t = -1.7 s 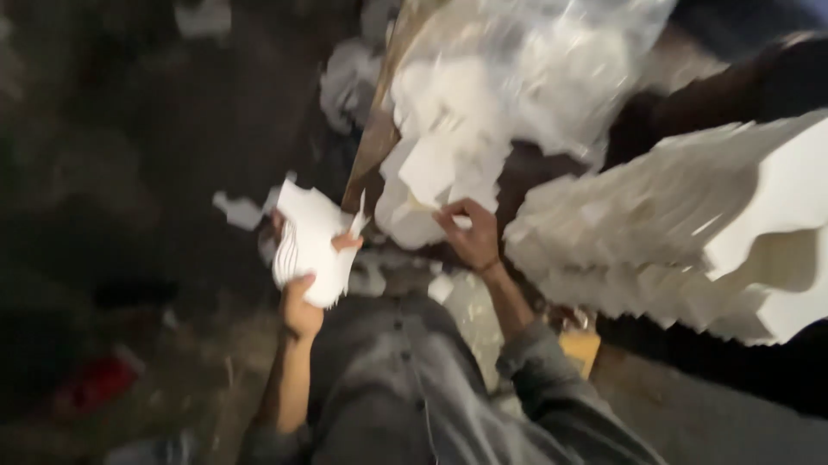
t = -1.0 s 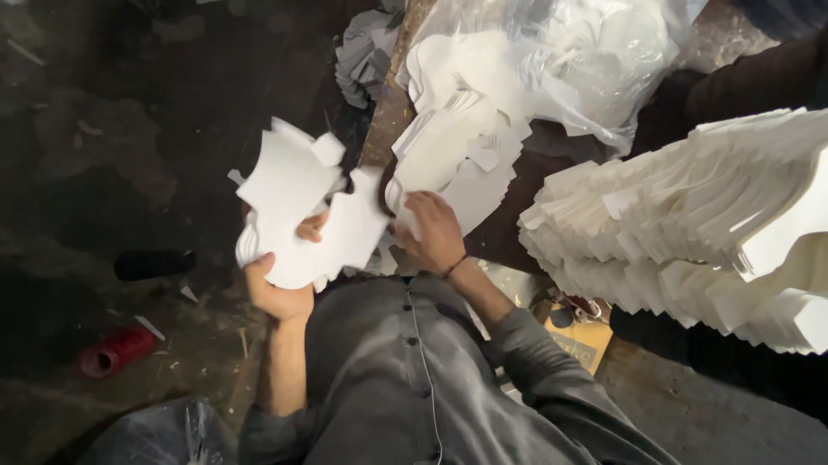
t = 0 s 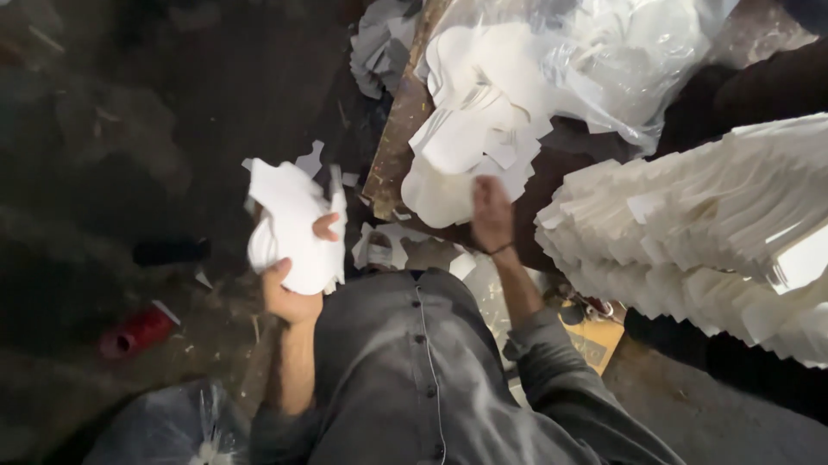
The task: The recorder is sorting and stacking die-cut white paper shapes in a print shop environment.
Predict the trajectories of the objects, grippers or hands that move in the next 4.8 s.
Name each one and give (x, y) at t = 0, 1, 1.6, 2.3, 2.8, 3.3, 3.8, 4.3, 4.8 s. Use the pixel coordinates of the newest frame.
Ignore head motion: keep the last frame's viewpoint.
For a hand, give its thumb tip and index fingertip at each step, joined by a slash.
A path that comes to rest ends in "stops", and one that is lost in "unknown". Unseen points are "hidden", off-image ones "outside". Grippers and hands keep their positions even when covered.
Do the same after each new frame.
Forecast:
bundle of white die-cut shapes: (298, 232) (315, 251) (331, 240) (316, 254) (308, 249) (302, 244) (320, 262) (302, 257) (335, 242)
white die-cut sheet: hidden (448, 184) (467, 178) hidden hidden hidden hidden hidden hidden
white die-cut sheet: hidden hidden hidden hidden hidden (468, 145) (541, 148) hidden hidden
white die-cut sheet: hidden hidden hidden hidden hidden hidden hidden (453, 179) (384, 235)
left hand: (289, 272)/(309, 226) (293, 270)/(304, 231) (329, 270)/(324, 222) (319, 271)/(296, 216) (301, 286)/(324, 247) (298, 273)/(311, 226) (325, 280)/(319, 225) (295, 279)/(286, 232) (343, 261)/(334, 222)
right hand: (471, 195)/(472, 187) (427, 243)/(420, 214) (427, 242)/(425, 228) (505, 213)/(498, 202) (463, 192)/(468, 179) (474, 197)/(473, 189) (468, 221)/(471, 207) (437, 236)/(436, 215) (397, 261)/(389, 246)

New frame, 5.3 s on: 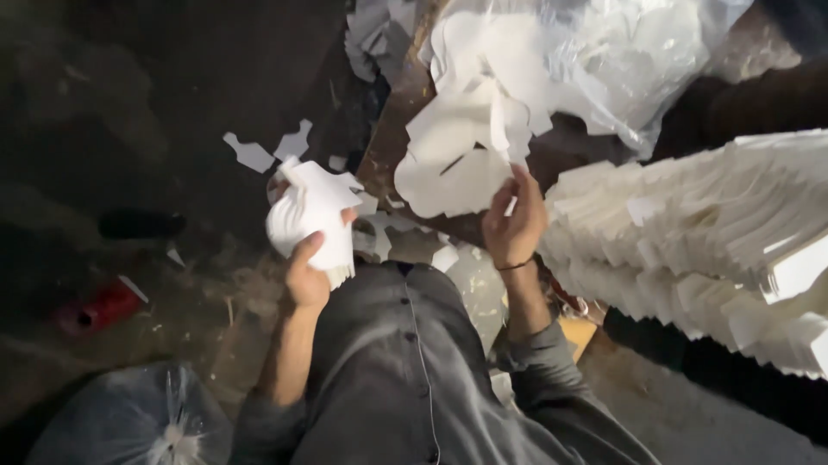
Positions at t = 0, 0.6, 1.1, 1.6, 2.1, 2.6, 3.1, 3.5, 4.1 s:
bundle of white die-cut shapes: (313, 220) (297, 226) (315, 228) (314, 236) (362, 216) (269, 236) (384, 224) (430, 234) (453, 184)
white die-cut sheet: hidden (460, 164) (532, 156) hidden hidden hidden hidden hidden hidden
white die-cut sheet: hidden hidden (453, 172) (459, 181) (422, 213) hidden hidden hidden hidden
white die-cut sheet: hidden hidden hidden hidden (485, 199) (441, 178) (461, 205) hidden hidden
left hand: (320, 241)/(325, 201) (288, 239)/(301, 201) (326, 245)/(317, 195) (297, 247)/(308, 216) (354, 240)/(364, 217) (261, 255)/(280, 226) (361, 277)/(370, 238) (412, 263)/(433, 228) (417, 195)/(432, 148)
right hand: (480, 200)/(482, 181) (434, 230)/(428, 199) (518, 189)/(524, 167) (410, 226)/(410, 198) (422, 254)/(412, 227) (413, 232)/(408, 215) (419, 252)/(451, 184) (520, 269)/(600, 172) (474, 220)/(486, 199)

